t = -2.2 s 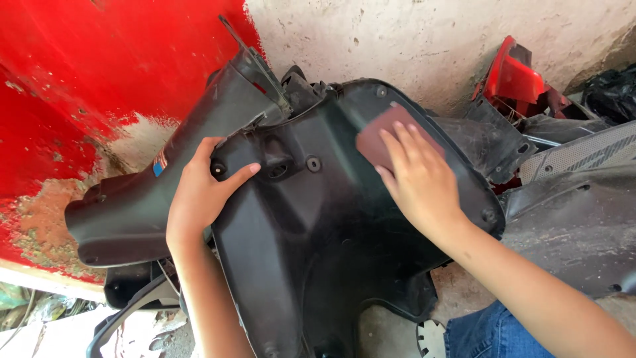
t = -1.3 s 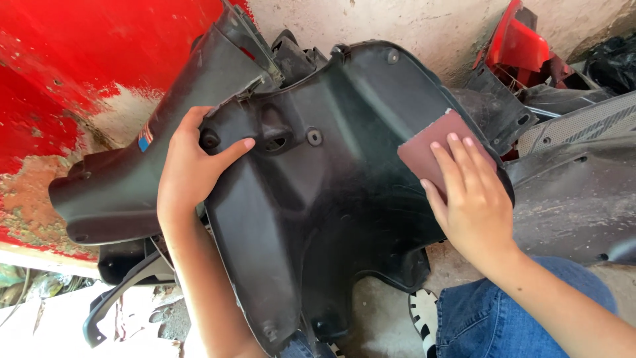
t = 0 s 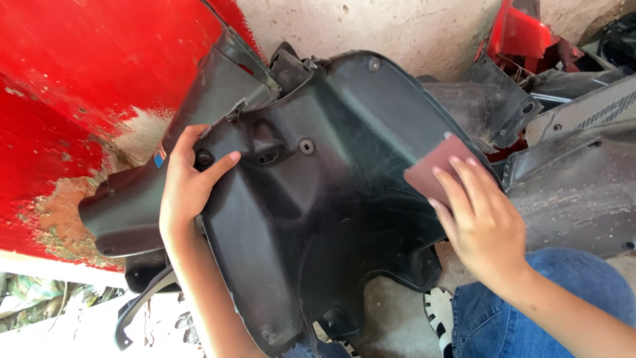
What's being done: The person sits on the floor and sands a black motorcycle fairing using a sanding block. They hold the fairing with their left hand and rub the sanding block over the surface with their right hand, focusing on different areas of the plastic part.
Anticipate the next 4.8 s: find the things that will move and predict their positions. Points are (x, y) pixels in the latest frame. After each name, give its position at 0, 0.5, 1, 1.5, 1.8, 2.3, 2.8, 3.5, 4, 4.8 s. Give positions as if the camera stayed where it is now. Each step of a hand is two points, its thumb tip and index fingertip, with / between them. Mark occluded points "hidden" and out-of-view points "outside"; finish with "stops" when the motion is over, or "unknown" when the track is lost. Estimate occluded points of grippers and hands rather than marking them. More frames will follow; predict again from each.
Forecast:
reddish-brown sanding pad: (446, 175) (448, 182) (419, 149) (376, 107) (409, 152) (359, 105) (352, 102) (379, 115) (402, 135) (423, 157)
right hand: (431, 199)/(436, 166) (434, 207)/(439, 177) (401, 181)/(409, 141) (360, 141)/(368, 100) (389, 181)/(392, 143) (344, 140)/(346, 101) (336, 136)/(339, 97) (363, 151)/(369, 110) (386, 174)/(389, 134) (410, 187)/(408, 154)

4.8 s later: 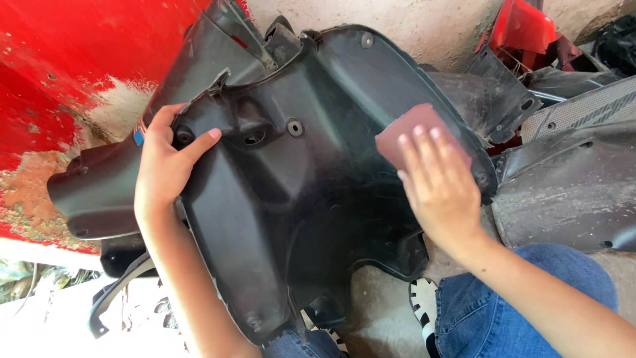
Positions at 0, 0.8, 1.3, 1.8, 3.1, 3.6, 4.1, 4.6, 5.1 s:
reddish-brown sanding pad: (420, 143) (428, 153) (430, 161) (413, 160) (357, 157) (362, 124) (383, 133) (380, 173) (397, 161)
right hand: (405, 175)/(404, 140) (416, 182)/(422, 148) (426, 189)/(424, 161) (417, 186)/(412, 158) (370, 172)/(353, 144) (391, 143)/(363, 118) (396, 167)/(371, 137) (403, 191)/(378, 164) (421, 189)/(394, 164)

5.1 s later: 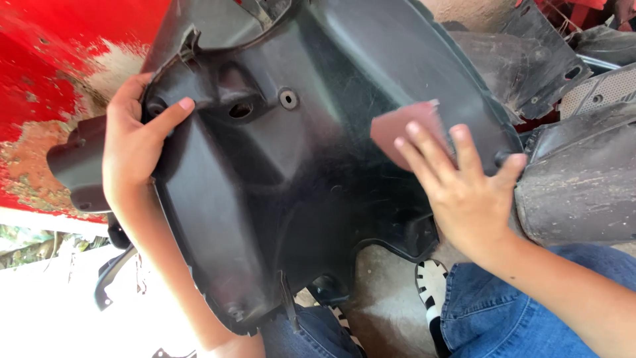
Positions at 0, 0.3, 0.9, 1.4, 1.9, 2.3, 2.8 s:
reddish-brown sanding pad: (409, 137) (398, 144) (400, 138) (372, 157) (375, 140) (396, 131) (459, 108)
left hand: (189, 104)/(172, 75) (187, 103)/(170, 77) (185, 101)/(170, 73) (184, 100)/(168, 74) (187, 103)/(170, 75) (184, 98)/(167, 72) (166, 92)/(140, 63)
right hand: (436, 171)/(405, 141) (431, 174)/(401, 145) (425, 172)/(395, 142) (406, 174)/(373, 150) (404, 166)/(379, 137) (415, 168)/(398, 137) (432, 152)/(526, 67)

